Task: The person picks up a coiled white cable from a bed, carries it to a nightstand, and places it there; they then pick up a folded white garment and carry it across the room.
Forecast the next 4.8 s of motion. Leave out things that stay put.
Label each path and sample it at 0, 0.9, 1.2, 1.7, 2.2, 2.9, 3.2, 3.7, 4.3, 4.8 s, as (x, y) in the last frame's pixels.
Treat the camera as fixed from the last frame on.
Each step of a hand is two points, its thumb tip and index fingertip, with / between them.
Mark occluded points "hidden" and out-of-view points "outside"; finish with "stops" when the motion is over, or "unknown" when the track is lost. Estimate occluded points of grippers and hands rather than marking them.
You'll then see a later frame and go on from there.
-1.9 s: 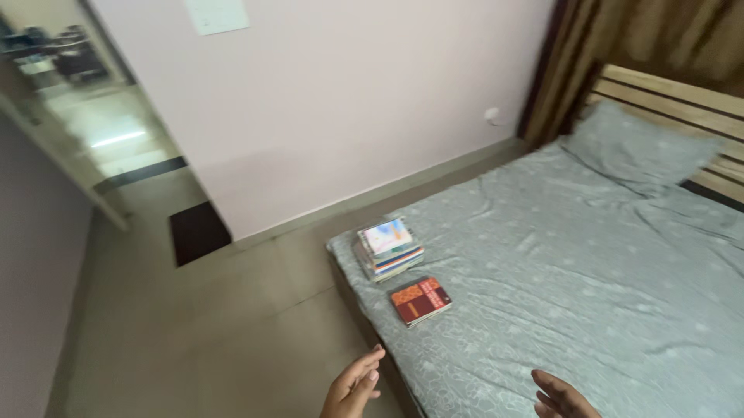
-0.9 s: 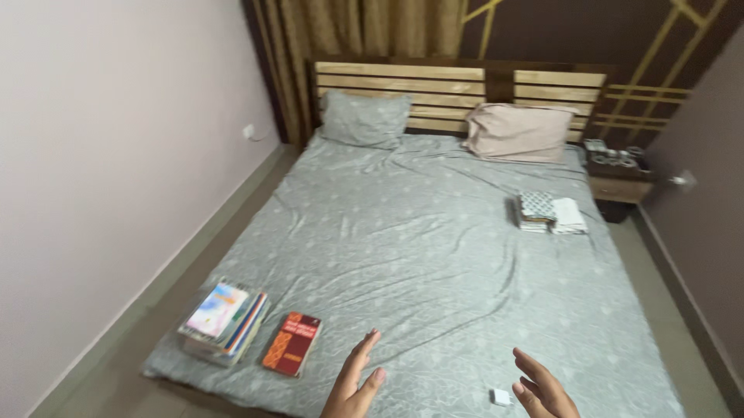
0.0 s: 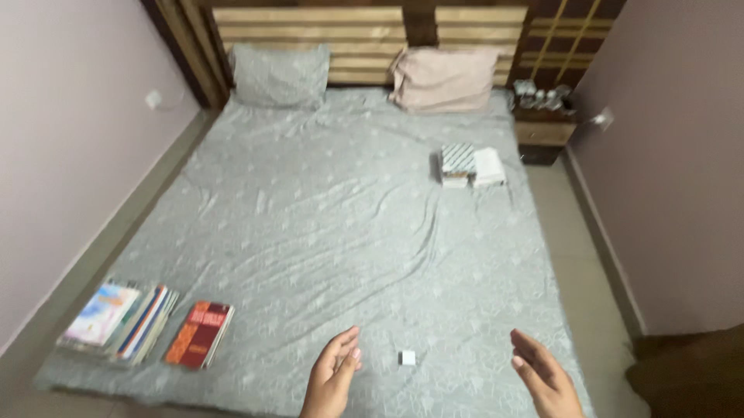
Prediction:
white plug charger: (407, 358) (407, 358) (450, 358) (461, 368) (459, 367) (451, 332) (450, 332) (483, 348) outside outside
left hand: (355, 347)/(354, 332) (428, 362)/(427, 360) (451, 362)/(447, 349) (457, 374)/(458, 360) (446, 377)/(453, 362) (438, 337)/(440, 327) (438, 335)/(442, 322) (469, 351)/(479, 338) (552, 416)/(570, 405) outside
right hand: (516, 360)/(517, 336) (474, 358)/(473, 351) (462, 367)/(460, 366) (460, 376)/(454, 371) (462, 368)/(463, 356) (456, 340)/(459, 328) (453, 339)/(460, 326) (484, 362)/(496, 347) outside outside

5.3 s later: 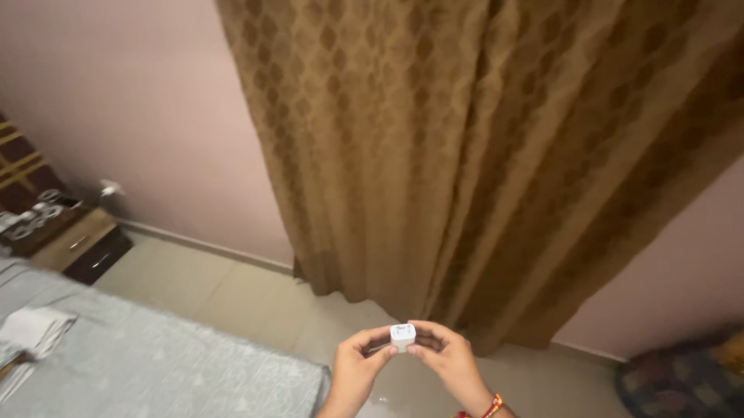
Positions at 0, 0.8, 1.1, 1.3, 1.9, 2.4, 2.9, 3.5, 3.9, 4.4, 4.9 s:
white plug charger: (402, 337) (439, 298) (406, 268) (380, 250) (309, 223) (297, 207) (271, 208) (212, 209) (167, 213) (111, 218) (38, 218)
left hand: (394, 348)/(396, 330) (429, 304)/(434, 291) (394, 272)/(401, 259) (369, 256)/(375, 243) (302, 233)/(303, 220) (293, 212)/(289, 202) (269, 214)/(262, 206) (210, 213)/(203, 207) (163, 220)/(156, 212) (108, 227)/(97, 219) (40, 230)/(25, 225)
right hand: (410, 348)/(408, 325) (446, 309)/(449, 291) (411, 279)/(416, 264) (387, 260)/(392, 246) (318, 227)/(316, 217) (308, 211)/(301, 203) (282, 210)/(271, 204) (226, 212)/(216, 206) (182, 214)/(170, 207) (125, 216)/(112, 211) (53, 211)/(35, 211)

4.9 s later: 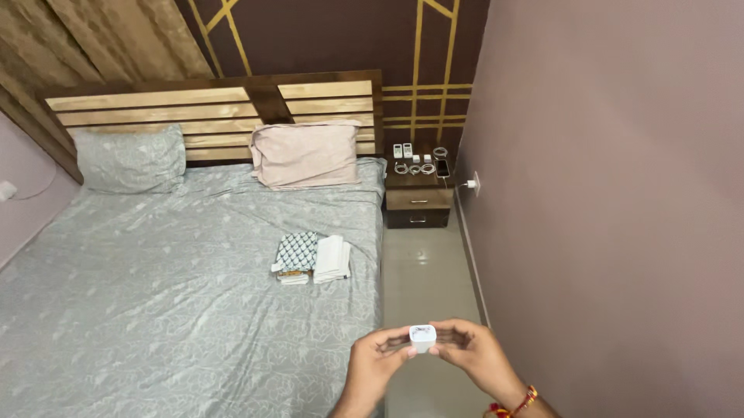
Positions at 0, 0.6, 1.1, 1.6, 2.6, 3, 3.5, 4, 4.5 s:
white plug charger: (422, 338) (432, 269) (452, 255) (438, 237) (414, 209) (422, 172) (430, 176) (429, 139) (425, 112)
left hand: (410, 352)/(410, 331) (427, 283)/(423, 267) (444, 266)/(442, 252) (428, 244)/(431, 232) (403, 214)/(407, 207) (413, 184)/(414, 175) (422, 187)/(424, 179) (422, 147)/(423, 141) (418, 114)/(420, 109)
right hand: (434, 347)/(428, 327) (446, 274)/(439, 261) (462, 261)/(459, 248) (443, 248)/(445, 235) (423, 212)/(419, 202) (430, 173)/(426, 161) (437, 174)/(434, 165) (436, 140)/(435, 132) (431, 117)/(431, 109)

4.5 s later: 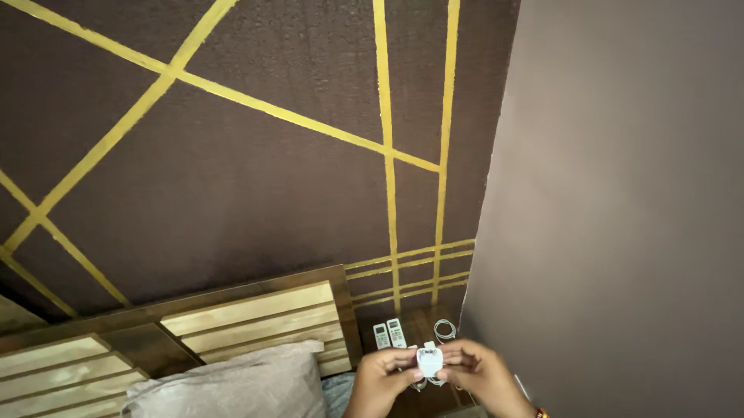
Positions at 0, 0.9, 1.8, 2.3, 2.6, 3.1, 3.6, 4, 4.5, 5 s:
white plug charger: (429, 361) (466, 304) (523, 234) (489, 251) (478, 266) (479, 278) (478, 277) (509, 296) stops
left hand: (420, 374)/(419, 353) (442, 348)/(442, 333) (480, 310)/(479, 304) (475, 308)/(476, 303) (474, 308)/(477, 303) (482, 309)/(486, 305) (478, 311)/(480, 310) (481, 309)/(482, 312) (502, 328)/(495, 312) (478, 343)/(470, 327)
right hand: (442, 375)/(439, 353) (462, 350)/(458, 334) (495, 307)/(489, 296) (491, 299)/(487, 292) (489, 300)/(486, 295) (488, 306)/(482, 301) (478, 310)/(471, 303) (484, 309)/(481, 307) (528, 329)/(524, 319) (532, 325)/(529, 309)

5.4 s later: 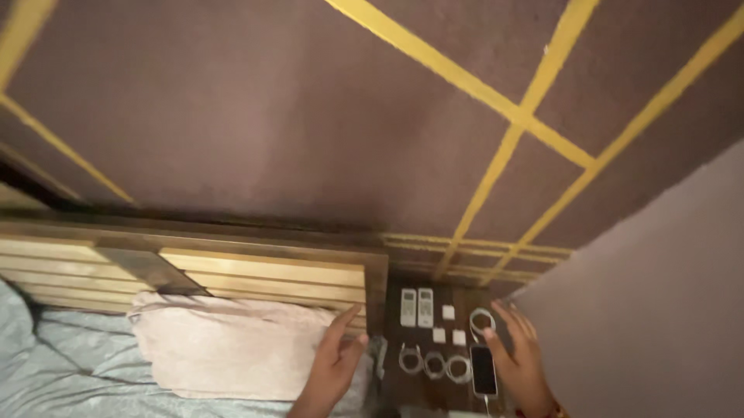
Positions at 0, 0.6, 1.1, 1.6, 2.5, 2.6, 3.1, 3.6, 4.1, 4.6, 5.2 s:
left hand: (364, 339)/(356, 309) (263, 339)/(242, 309) (236, 399)/(200, 383) outside outside outside outside outside outside outside outside
right hand: (488, 329)/(495, 304) (386, 263)/(387, 246) (334, 257)/(329, 238) (261, 295)/(244, 274) outside outside outside outside outside outside outside

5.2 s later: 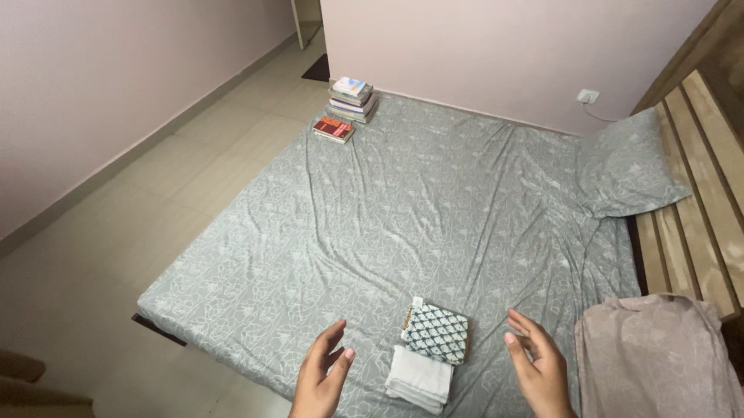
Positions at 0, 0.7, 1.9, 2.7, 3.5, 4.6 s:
folded cloth stack with blue-and-white patterned top: (436, 331) (436, 331) (441, 379) (444, 373) (460, 366) (424, 332)
left hand: (349, 351)/(342, 324) (374, 326)/(373, 308) (424, 372)/(416, 366) (425, 361)/(425, 363) (429, 350)/(429, 344) (369, 325)/(383, 321)
right hand: (507, 337)/(513, 313) (516, 348)/(521, 327) (459, 394)/(472, 396) (459, 380)/(454, 384) (492, 376)/(474, 366) (471, 325)/(458, 314)

